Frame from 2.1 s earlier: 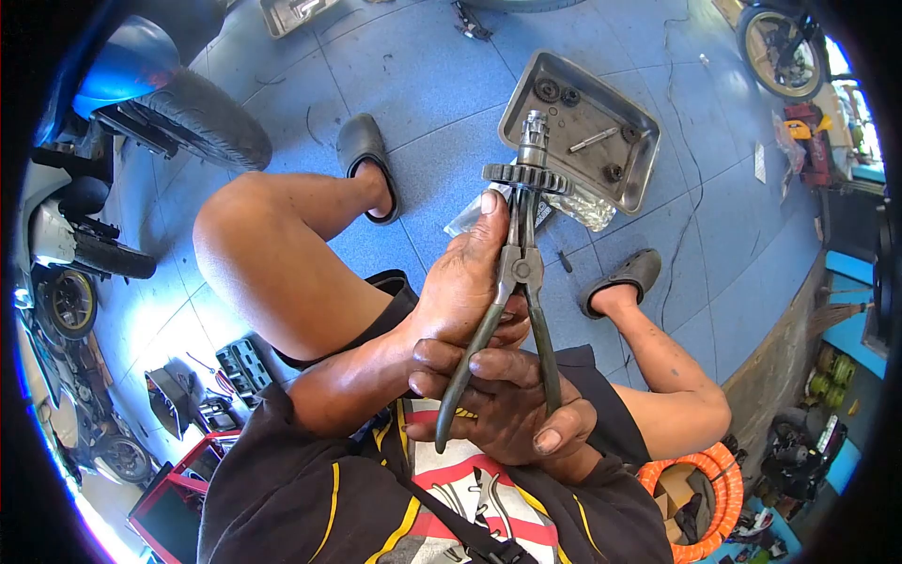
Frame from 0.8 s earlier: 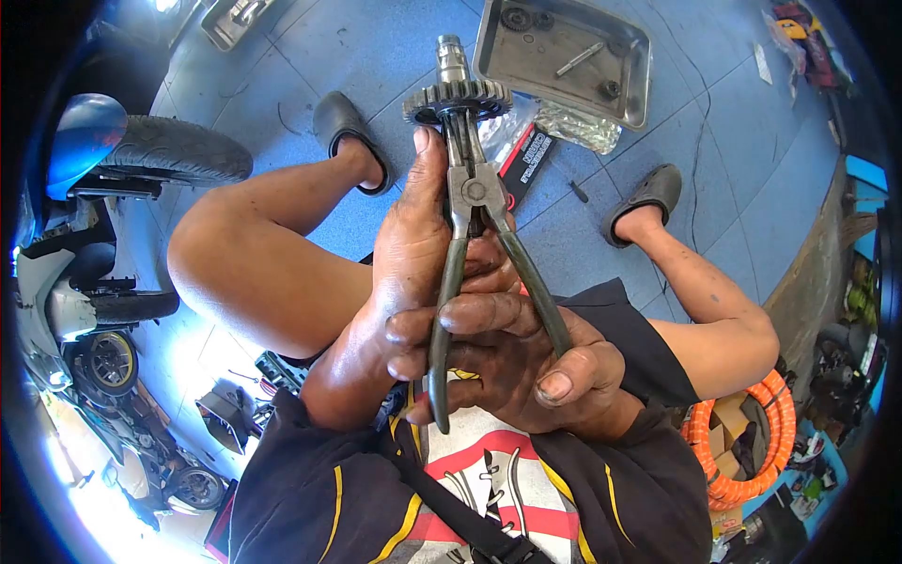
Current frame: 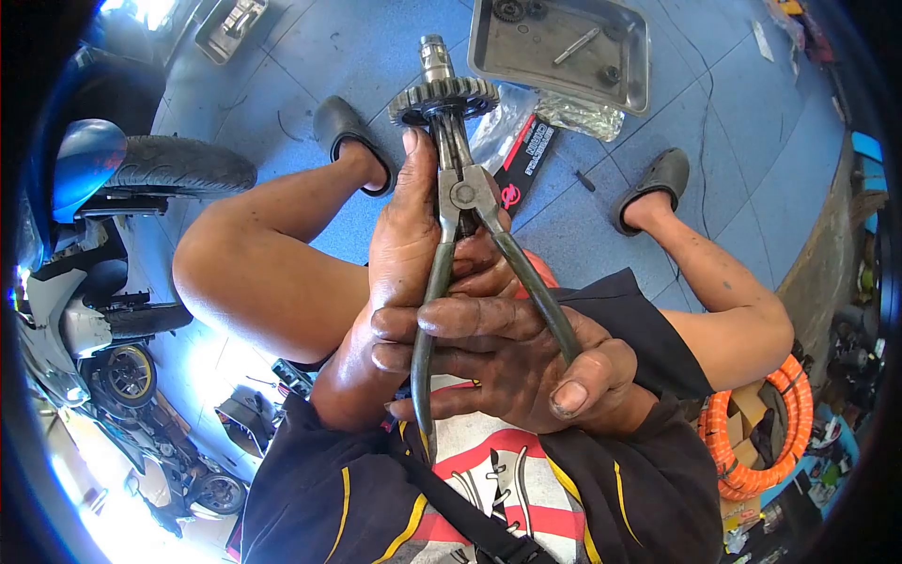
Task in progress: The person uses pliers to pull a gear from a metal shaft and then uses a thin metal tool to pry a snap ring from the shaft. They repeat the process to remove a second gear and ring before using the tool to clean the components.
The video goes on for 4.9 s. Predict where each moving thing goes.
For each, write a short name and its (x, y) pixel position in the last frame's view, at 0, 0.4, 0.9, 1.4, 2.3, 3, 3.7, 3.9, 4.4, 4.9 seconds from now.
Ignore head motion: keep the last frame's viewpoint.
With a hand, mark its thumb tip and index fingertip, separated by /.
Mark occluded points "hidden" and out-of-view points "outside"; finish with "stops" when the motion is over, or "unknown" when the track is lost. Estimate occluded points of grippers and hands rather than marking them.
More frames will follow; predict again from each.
metal shaft with gear: (444, 113) (444, 114) (441, 114) (439, 114) (447, 114) (453, 121) (446, 122) (448, 126) (447, 126) (454, 132)
snap ring pliers: (467, 211) (467, 211) (468, 209) (470, 210) (480, 208) (481, 214) (473, 221) (470, 225) (465, 229) (465, 232)
left hand: (400, 130)/(481, 203) (400, 133)/(477, 198) (398, 135)/(471, 181) (395, 135)/(469, 176) (409, 137)/(485, 180) (411, 142)/(484, 181) (406, 145)/(481, 175) (416, 150)/(482, 191) (423, 154)/(480, 204) (420, 159)/(484, 201)
right hand: (579, 395)/(430, 296) (578, 389)/(429, 303) (587, 392)/(432, 271) (608, 385)/(442, 264) (597, 370)/(459, 258) (616, 379)/(451, 255) (607, 395)/(441, 260) (583, 401)/(445, 256) (553, 403)/(436, 272) (551, 407)/(453, 287)

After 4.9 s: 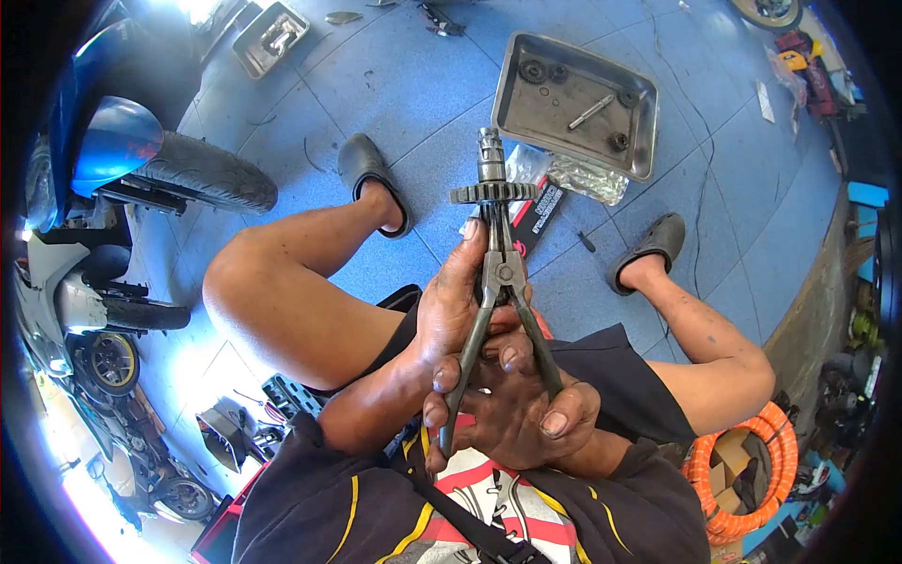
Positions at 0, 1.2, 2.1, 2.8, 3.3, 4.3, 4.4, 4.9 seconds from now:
metal shaft with gear: (493, 202) (465, 203) (470, 185) (461, 176) (456, 185) (456, 182) (457, 181) (464, 182)
snap ring pliers: (503, 289) (604, 253) hidden hidden hidden hidden hidden hidden
thin metal pick with black handle: (585, 241) (585, 241) (585, 241) (595, 218) (554, 215) (549, 200) stops
left hand: (463, 221)/(511, 263) (439, 205)/(498, 241) (463, 193)/(500, 245) (453, 186)/(485, 251) (438, 189)/(483, 253) (436, 190)/(486, 254) (437, 191)/(485, 252) (446, 190)/(491, 257)
right hand: (557, 430)/(491, 331) (571, 303)/(576, 316) (557, 274)/(563, 266) (584, 219)/(583, 216) (546, 231)/(554, 216) (552, 216)/(540, 180) (551, 216)/(540, 181) (559, 212)/(548, 188)

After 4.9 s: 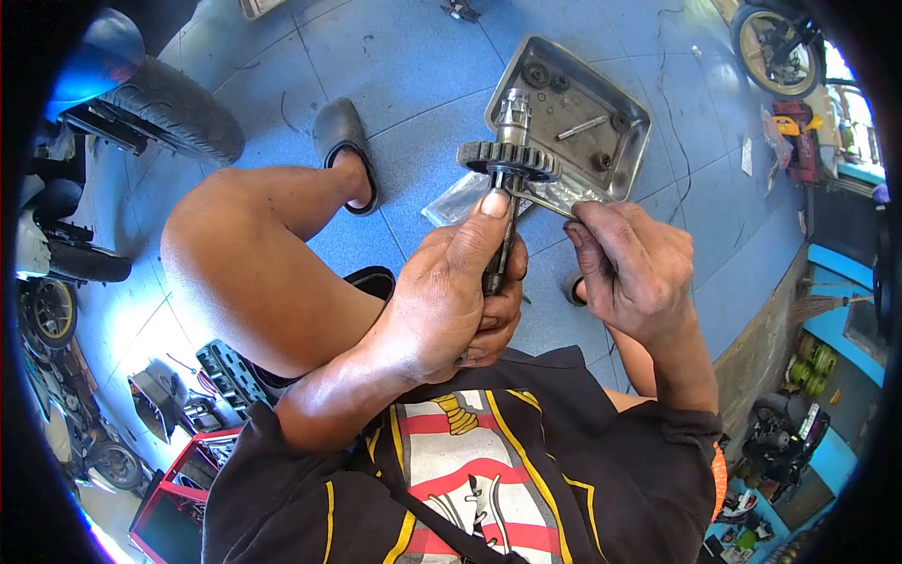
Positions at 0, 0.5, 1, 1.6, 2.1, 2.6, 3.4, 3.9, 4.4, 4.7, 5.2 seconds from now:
metal shaft with gear: (506, 183) (513, 191) (506, 191) (502, 186) (493, 174) (489, 171) (487, 171) (507, 176) (515, 190) (524, 192) (529, 193)
thin metal pick with black handle: (571, 216) (580, 240) (600, 256) (667, 322) (638, 302) (617, 337) (610, 350) (772, 476) (799, 459) (781, 392) (835, 402)
left hand: (487, 187)/(516, 269) (501, 196)/(518, 272) (501, 198)/(511, 264) (506, 197)/(501, 246) (497, 188)/(491, 231) (500, 182)/(485, 220) (496, 183)/(483, 224) (507, 185)/(503, 239) (486, 178)/(514, 256) (489, 178)/(521, 261) (497, 181)/(524, 262)
right hand: (582, 233)/(584, 209) (584, 238)/(589, 219) (595, 231)/(606, 223) (591, 247)/(588, 207) (563, 245)/(573, 230) (538, 261)/(559, 229) (529, 268)/(554, 231) (600, 251)/(602, 229) (614, 245)/(606, 241) (606, 238)/(609, 238) (622, 229)/(627, 217)

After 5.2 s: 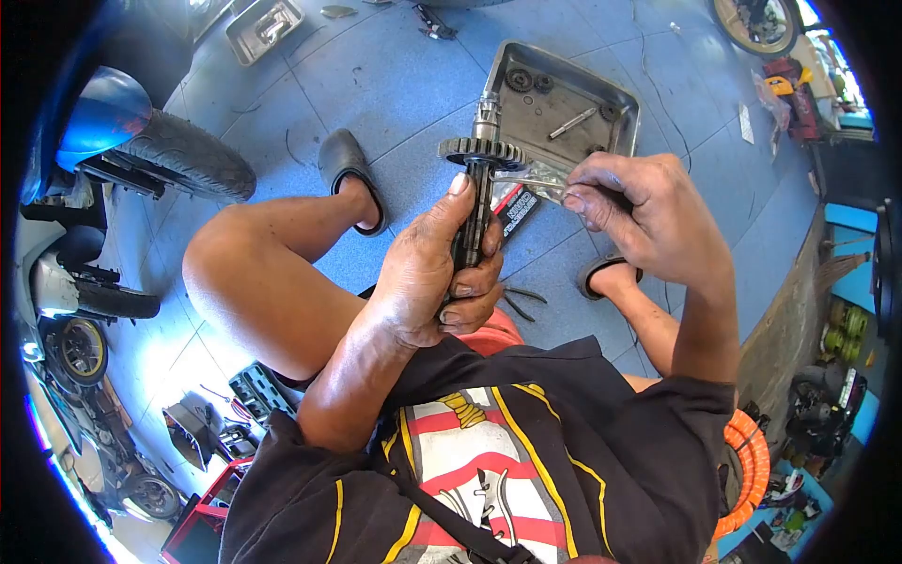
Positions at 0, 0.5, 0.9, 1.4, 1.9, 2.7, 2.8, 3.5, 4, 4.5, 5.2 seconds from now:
metal shaft with gear: (479, 180) (467, 176) (478, 180) (456, 172) (455, 174) (468, 174) (462, 172) (472, 179) (462, 174) (445, 160) (453, 164)
thin metal pick with black handle: (562, 185) (542, 175) (553, 167) (537, 181) (543, 189) (547, 166) (544, 173) (549, 188) (550, 176) (541, 175) (515, 193)
left hand: (450, 176)/(485, 243) (439, 172)/(475, 234) (442, 177)/(474, 248) (428, 170)/(473, 228) (423, 173)/(472, 237) (443, 176)/(483, 242) (435, 175)/(478, 238) (432, 177)/(478, 255) (427, 175)/(473, 247) (410, 165)/(469, 232) (432, 176)/(482, 240)
right hand: (577, 199)/(582, 187) (566, 190)/(575, 177) (571, 174)/(585, 169) (557, 204)/(578, 203) (558, 212)/(577, 199) (595, 177)/(594, 157) (587, 192)/(590, 174) (566, 202)/(586, 197) (563, 195)/(587, 189) (555, 192)/(581, 198) (527, 204)/(519, 234)

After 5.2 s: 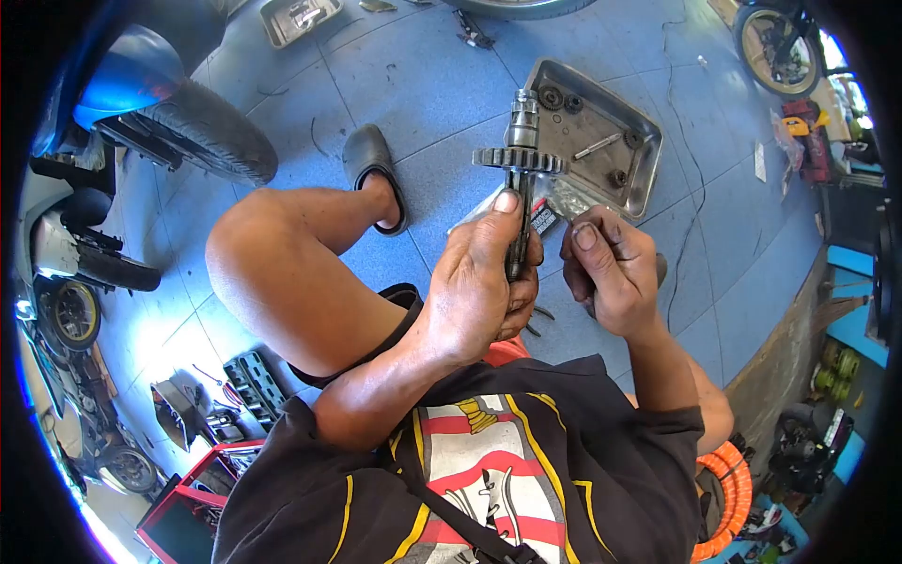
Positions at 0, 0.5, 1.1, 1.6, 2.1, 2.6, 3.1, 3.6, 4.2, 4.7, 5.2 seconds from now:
metal shaft with gear: (519, 180) (517, 181) (516, 179) (519, 187) (523, 185) (500, 170) (509, 181) (517, 186) (514, 182) (503, 180) (498, 178)
thin metal pick with black handle: (569, 216) (568, 224) (563, 235) (592, 211) (586, 231) (530, 245) (582, 239) (607, 230) (574, 237) (542, 256) (547, 245)
left hand: (499, 190)/(535, 257) (504, 193)/(530, 265) (502, 188)/(534, 256) (525, 205)/(516, 251) (527, 203)/(513, 243) (523, 203)/(507, 228) (505, 198)/(509, 246) (516, 206)/(511, 250) (516, 206)/(503, 248) (518, 213)/(497, 244) (509, 206)/(492, 239)
right hand: (582, 228)/(567, 255) (574, 231)/(562, 253) (569, 250)/(575, 250) (609, 231)/(625, 225) (604, 249)/(621, 231) (539, 288)/(551, 258) (598, 254)/(609, 242) (630, 242)/(634, 229) (588, 277)/(595, 242) (551, 302)/(558, 279) (555, 297)/(568, 263)

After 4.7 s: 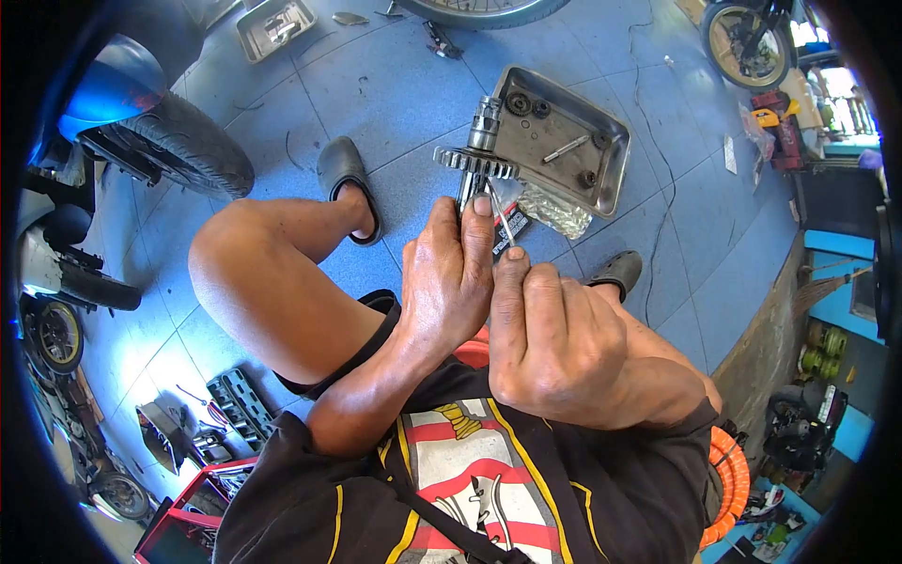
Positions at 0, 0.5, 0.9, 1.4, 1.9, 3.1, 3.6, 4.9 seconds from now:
thin metal pick with black handle: (512, 243) (515, 230) (512, 258) (509, 264) (520, 259) (588, 196) (582, 196) (517, 258)
left hand: (488, 207)/(469, 238) (479, 200)/(464, 233) (470, 190)/(464, 232) (477, 200)/(481, 237) (458, 186)/(483, 230) (466, 185)/(491, 247) (473, 190)/(491, 248) (463, 191)/(474, 240)
right hand: (523, 286)/(527, 262) (526, 280)/(536, 246) (506, 279)/(523, 230) (501, 288)/(517, 238) (534, 269)/(512, 237) (603, 209)/(595, 191) (599, 210)/(596, 187) (527, 281)/(540, 244)

